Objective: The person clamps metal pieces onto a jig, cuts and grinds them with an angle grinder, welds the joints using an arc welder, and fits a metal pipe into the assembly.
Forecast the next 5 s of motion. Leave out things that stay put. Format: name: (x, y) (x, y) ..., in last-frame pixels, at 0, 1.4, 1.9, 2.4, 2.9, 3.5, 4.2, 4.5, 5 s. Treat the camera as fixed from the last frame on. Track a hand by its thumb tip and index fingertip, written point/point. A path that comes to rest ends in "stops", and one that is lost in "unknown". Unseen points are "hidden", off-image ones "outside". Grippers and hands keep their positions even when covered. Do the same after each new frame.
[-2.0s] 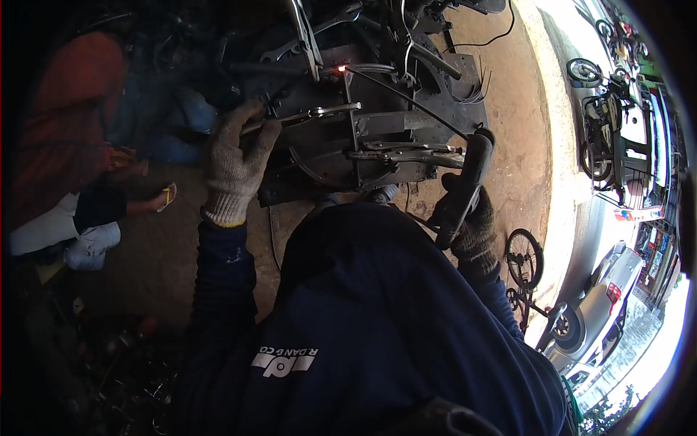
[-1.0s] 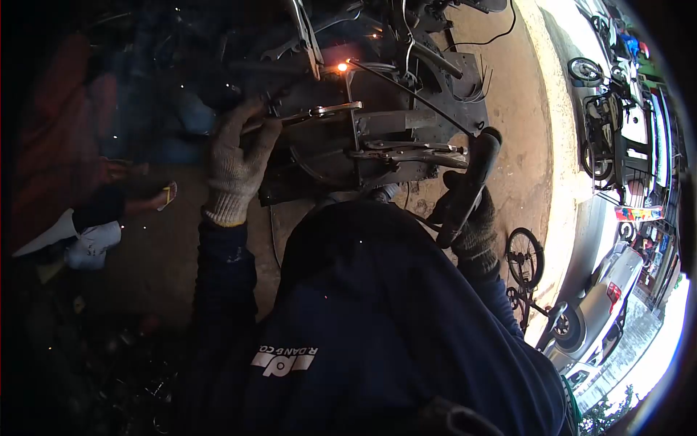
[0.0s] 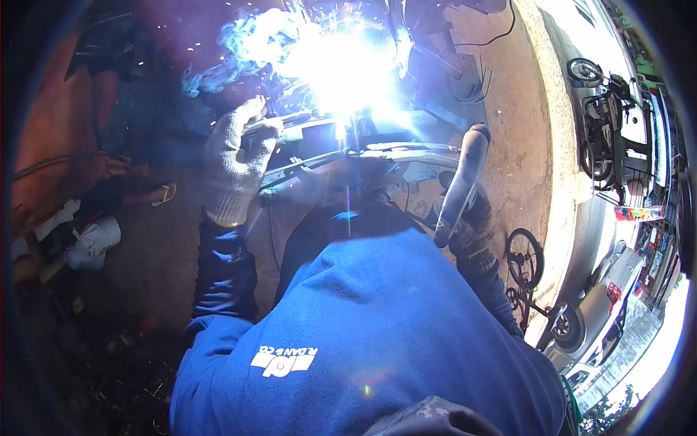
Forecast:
black electrode holder with welding rod: (466, 178) (465, 179) (504, 183) (555, 174) (611, 121) hidden hidden hidden hidden
left hand: (277, 128)/(260, 104) (274, 128)/(261, 105) (280, 121)/(261, 100) (277, 121)/(248, 99) (235, 180)/(204, 172) (274, 255)/(264, 252) (293, 258)/(286, 256) (303, 247)/(290, 245) (331, 258)/(319, 257)
right hand: (437, 204)/(446, 180) (437, 205)/(447, 180) (465, 191)/(469, 168) (534, 181)/(531, 159) (607, 119)/(600, 106) unknown

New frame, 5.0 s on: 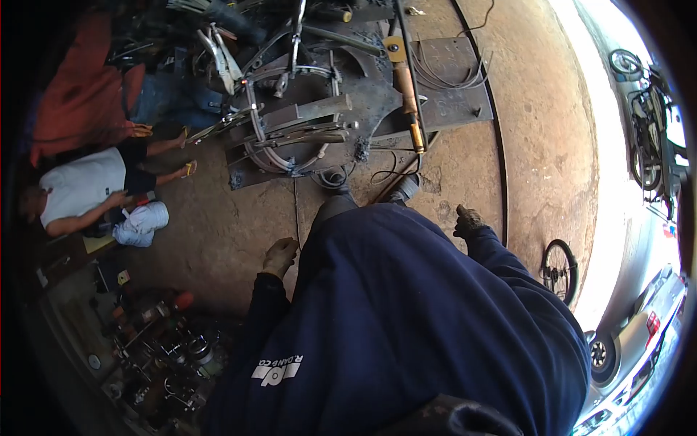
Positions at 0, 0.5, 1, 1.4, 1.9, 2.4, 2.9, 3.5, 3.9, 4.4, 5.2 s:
short silver metal pipe: (346, 40) (346, 40) (346, 40) (346, 40) (346, 40) (346, 40) (346, 40) (371, 20) (441, 18) (440, 38) (379, 37)
short thin metal rod: (244, 158) (244, 158) (244, 158) (244, 158) (244, 158) hidden hidden (217, 218) (277, 152) (414, 48) hidden
left hand: (298, 243)/(294, 241) (298, 218)/(296, 216) (299, 251)/(298, 248) (301, 243)/(301, 240) (253, 207)/(247, 201) (248, 170)/(242, 156) (245, 178)/(242, 161) (231, 226)/(225, 220) (237, 144)/(239, 122) (385, 60)/(396, 35) (388, 84)/(379, 70)
right hand: (458, 201)/(454, 210) (457, 188)/(456, 193) (446, 218)/(446, 222) (445, 228)/(444, 235) (475, 190)/(474, 196) (469, 152)/(470, 155) (365, 43)/(374, 22) (427, 38)/(411, 41) (441, 52)/(424, 48) (442, 72)/(439, 75) (397, 52)/(398, 47)

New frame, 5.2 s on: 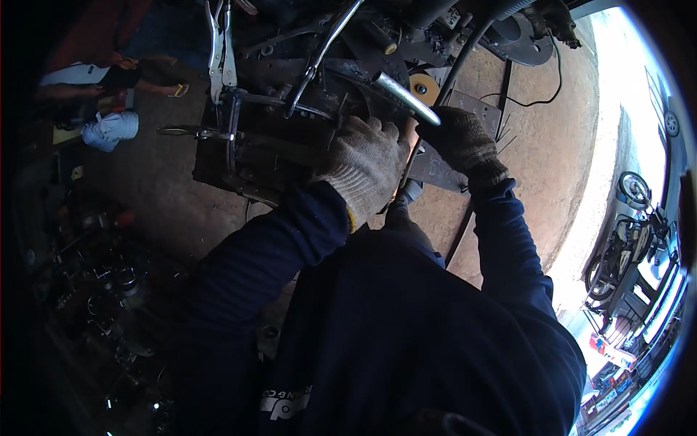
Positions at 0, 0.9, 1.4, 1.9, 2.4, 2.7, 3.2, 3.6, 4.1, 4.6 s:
short silver metal pipe: (412, 102) (416, 86) (421, 86) (422, 84) (422, 81) (423, 82) (478, 132) (473, 162) (449, 144) (423, 165)
short thin metal rod: hidden hidden hidden hidden hidden hidden hidden (419, 117) (406, 109) (395, 119)
left hand: (388, 168)/(388, 144) (398, 161)/(400, 128) (389, 157)/(399, 132) (394, 134)/(394, 102) (396, 126)/(392, 103) (393, 126)/(390, 100) (384, 110)/(394, 98) (381, 111)/(399, 98) (370, 114)/(399, 99) (368, 110)/(391, 107)
right hand: (420, 128)/(425, 117) (414, 112)/(419, 115) (413, 111)/(421, 121) (413, 112)/(420, 121) (416, 116)/(420, 119) (416, 117)/(420, 120) (490, 158)/(485, 153) (487, 184)/(485, 177) (466, 170)/(459, 167) (429, 193)/(423, 190)

